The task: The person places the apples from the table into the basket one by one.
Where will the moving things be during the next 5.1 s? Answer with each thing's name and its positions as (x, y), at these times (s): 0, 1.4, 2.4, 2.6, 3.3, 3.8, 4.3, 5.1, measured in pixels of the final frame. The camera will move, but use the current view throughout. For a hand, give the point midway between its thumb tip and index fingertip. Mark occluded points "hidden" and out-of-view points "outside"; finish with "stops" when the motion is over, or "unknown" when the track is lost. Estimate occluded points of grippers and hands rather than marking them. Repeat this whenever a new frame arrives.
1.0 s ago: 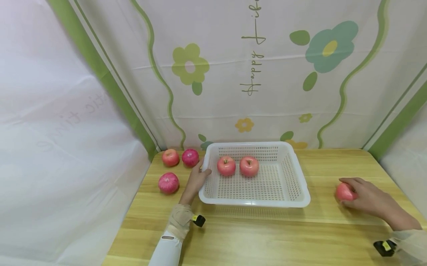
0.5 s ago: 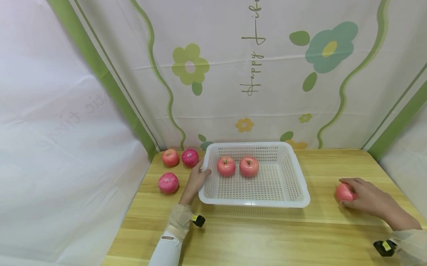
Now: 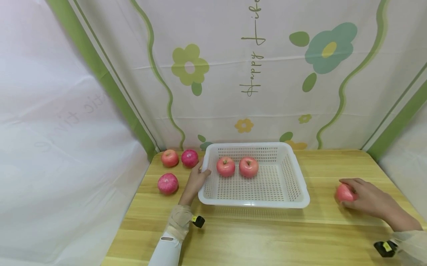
pink-red apple: (346, 193) (342, 180) (336, 170) (333, 167) (323, 159) (317, 156) (311, 153) (294, 150)
right hand: (344, 193) (340, 181) (332, 172) (329, 169) (319, 161) (312, 158) (306, 155) (290, 153)

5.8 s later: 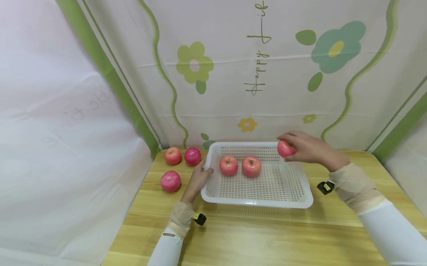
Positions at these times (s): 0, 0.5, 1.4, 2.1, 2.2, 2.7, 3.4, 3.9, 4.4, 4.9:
pink-red apple: (287, 149) (280, 151) (268, 154) (256, 157) (254, 157) (247, 162) (239, 168) (234, 172) (231, 175) (229, 178)
right hand: (283, 150) (275, 153) (264, 157) (252, 160) (251, 160) (244, 165) (235, 172) (231, 175) (229, 180) (227, 182)

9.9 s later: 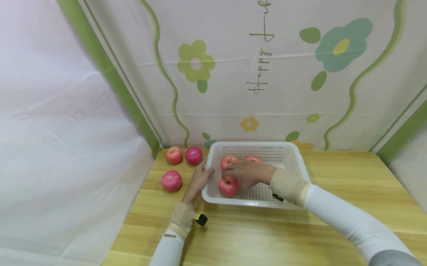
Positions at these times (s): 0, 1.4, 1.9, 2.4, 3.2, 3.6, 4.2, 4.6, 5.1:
right hand: (229, 186) (259, 172) (276, 167) (294, 162) (300, 164) stops

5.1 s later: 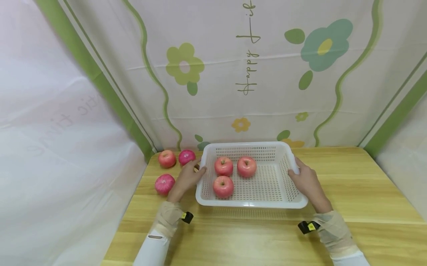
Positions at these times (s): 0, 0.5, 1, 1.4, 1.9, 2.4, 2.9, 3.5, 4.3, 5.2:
left hand: (204, 163) (193, 159) (182, 153) (174, 149) (167, 145) (164, 151) (167, 154) (168, 156) stops

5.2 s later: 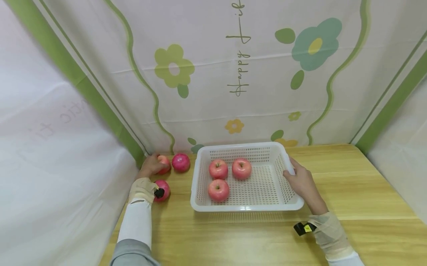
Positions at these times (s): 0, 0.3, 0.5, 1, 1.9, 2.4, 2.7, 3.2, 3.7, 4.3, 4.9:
red apple with yellowish top: (163, 164) (163, 163) (163, 163) (163, 162) (167, 161) (171, 162) (175, 163) (178, 163) (182, 163) (188, 164) (194, 164)
left hand: (163, 163) (163, 162) (163, 162) (164, 162) (169, 160) (173, 161) (176, 162) (180, 163) (183, 164) (189, 163) (197, 162)

